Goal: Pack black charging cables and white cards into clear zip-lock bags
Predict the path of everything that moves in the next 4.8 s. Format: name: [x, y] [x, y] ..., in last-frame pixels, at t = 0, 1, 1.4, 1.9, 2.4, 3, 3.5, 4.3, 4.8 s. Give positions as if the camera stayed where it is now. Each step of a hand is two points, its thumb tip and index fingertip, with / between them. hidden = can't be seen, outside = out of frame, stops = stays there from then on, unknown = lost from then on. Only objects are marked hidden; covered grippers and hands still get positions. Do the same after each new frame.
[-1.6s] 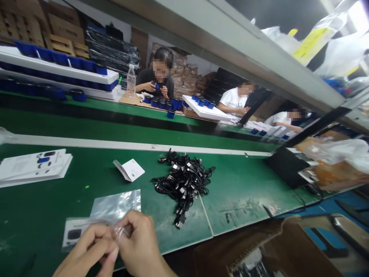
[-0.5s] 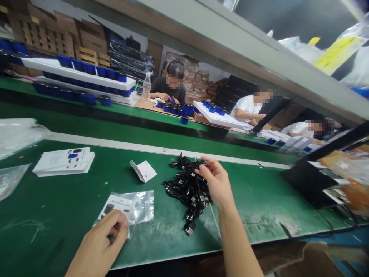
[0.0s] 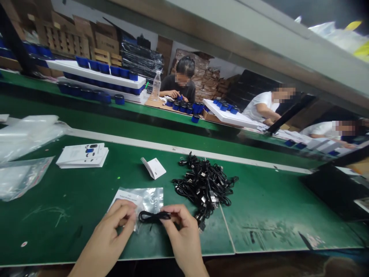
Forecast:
clear zip-lock bag with white card inside: [126, 209] [131, 218] [130, 238] [132, 250] [141, 241] [142, 242] [140, 250] [120, 264] hidden
coiled black charging cable: [155, 217] [134, 220] [128, 238] [131, 253] [140, 243] [140, 247] [141, 253] [122, 268] hidden
left hand: [138, 214]/[137, 223] [139, 237]/[142, 239] [143, 245]/[143, 216] [143, 226]/[140, 243] [135, 221]/[132, 235] [140, 227]/[143, 232] [142, 220]/[140, 235] [124, 236]/[123, 252] unknown
right hand: [161, 217]/[161, 213] [145, 230]/[142, 229] [144, 239]/[140, 242] [145, 241]/[148, 228] [160, 220]/[158, 233] [146, 227]/[138, 226] [153, 224]/[150, 238] [132, 240]/[131, 264] [153, 203]/[159, 185]

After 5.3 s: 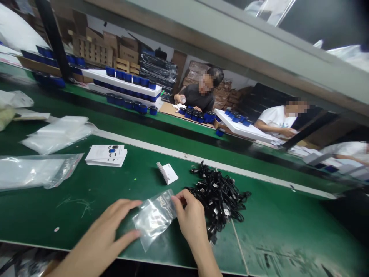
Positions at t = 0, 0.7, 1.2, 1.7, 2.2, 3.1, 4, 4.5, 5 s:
small clear zip-lock bag: [155, 218] [153, 239] [150, 240] [138, 212] [137, 200] [130, 187] [137, 184] [142, 198] [138, 216]
small clear zip-lock bag: hidden [164, 210] [164, 210] [164, 210] [155, 217] [163, 204] stops
white printed card: hidden hidden hidden hidden hidden [152, 216] [148, 222] [147, 208] [137, 215]
left hand: [140, 226]/[145, 204] [158, 235]/[163, 232] [156, 230]/[151, 250] [154, 224]/[145, 241] [140, 211]/[137, 220] [131, 191]/[131, 198] [133, 202]/[131, 211] [147, 217]/[148, 222] unknown
right hand: [176, 197]/[174, 203] [155, 222]/[155, 234] [156, 229]/[153, 237] [163, 219]/[156, 234] [164, 208]/[163, 203] [161, 202]/[161, 218] [154, 229]/[144, 232] [158, 225]/[152, 219] [153, 223]/[147, 225]

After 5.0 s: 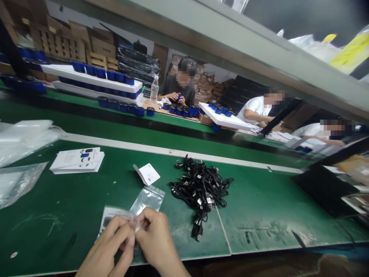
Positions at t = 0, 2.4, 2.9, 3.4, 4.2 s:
small clear zip-lock bag: [117, 222] outside [118, 247] [125, 242] [131, 226]
white printed card: [115, 222] hidden [113, 252] [125, 247] [129, 235]
coiled black charging cable: hidden outside [118, 245] [122, 246] [131, 226]

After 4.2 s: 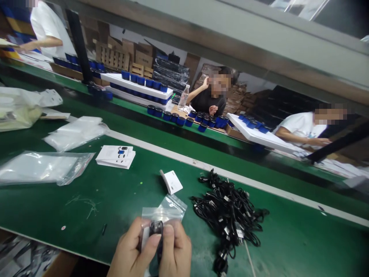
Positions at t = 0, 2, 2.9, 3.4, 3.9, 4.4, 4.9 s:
small clear zip-lock bag: [173, 208] [140, 239] [150, 226] [150, 222] [138, 223] [141, 217] [140, 211]
left hand: [156, 230]/[156, 231] [134, 246]/[136, 222] [149, 245]/[154, 240] [158, 241]/[157, 242] [155, 237]/[150, 254] [143, 233]/[136, 252] [138, 224]/[131, 238]
right hand: [168, 224]/[157, 240] [151, 236]/[159, 238] [153, 234]/[151, 248] [152, 246]/[144, 255] [150, 245]/[153, 227] [161, 234]/[155, 251] [163, 172]/[168, 172]

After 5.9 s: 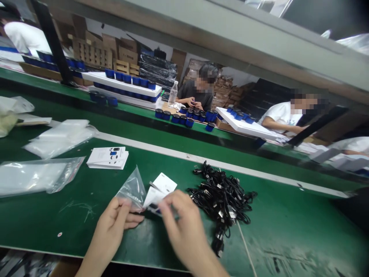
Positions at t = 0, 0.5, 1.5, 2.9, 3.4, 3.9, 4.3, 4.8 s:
small clear zip-lock bag: [132, 191] [129, 189] [134, 221] [133, 214] [140, 215] [151, 229] [141, 253] [150, 264]
white printed card: [156, 201] [139, 238] [132, 219] [131, 213] [137, 211] [144, 222] [139, 257] [150, 269]
coiled black charging cable: hidden hidden hidden [150, 235] [155, 231] [152, 230] [139, 255] [145, 264]
left hand: [131, 199]/[133, 206] [126, 200]/[125, 209] [151, 243]/[154, 246] [142, 222]/[145, 230] [143, 239]/[150, 243] [157, 250]/[158, 257] [150, 242]/[150, 233] [150, 228]/[146, 245]
right hand: [162, 200]/[160, 211] [142, 245]/[139, 258] [152, 230]/[147, 232] [151, 242]/[139, 240] [156, 253]/[144, 236] [156, 241]/[155, 244] [156, 249]/[157, 230] [166, 237]/[170, 252]

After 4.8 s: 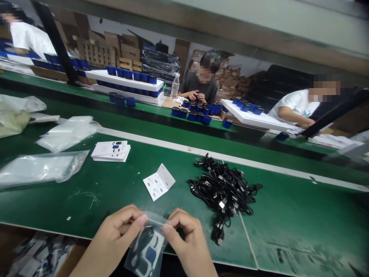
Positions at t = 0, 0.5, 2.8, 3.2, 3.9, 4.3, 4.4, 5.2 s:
small clear zip-lock bag: [147, 246] [152, 236] hidden hidden hidden hidden hidden hidden
coiled black charging cable: [143, 246] [151, 240] hidden hidden hidden hidden hidden hidden
large clear pack of zip-lock bags: [42, 168] [42, 168] [1, 170] outside [8, 184] [60, 191] [69, 195] [76, 192]
left hand: [148, 215]/[145, 230] [150, 216]/[154, 224] unknown
right hand: [163, 223]/[167, 237] [153, 221]/[152, 222] [69, 173]/[76, 172] [68, 181]/[71, 183] [102, 173]/[110, 181] [119, 183]/[131, 193] [118, 188]/[133, 196] [143, 204]/[141, 206]

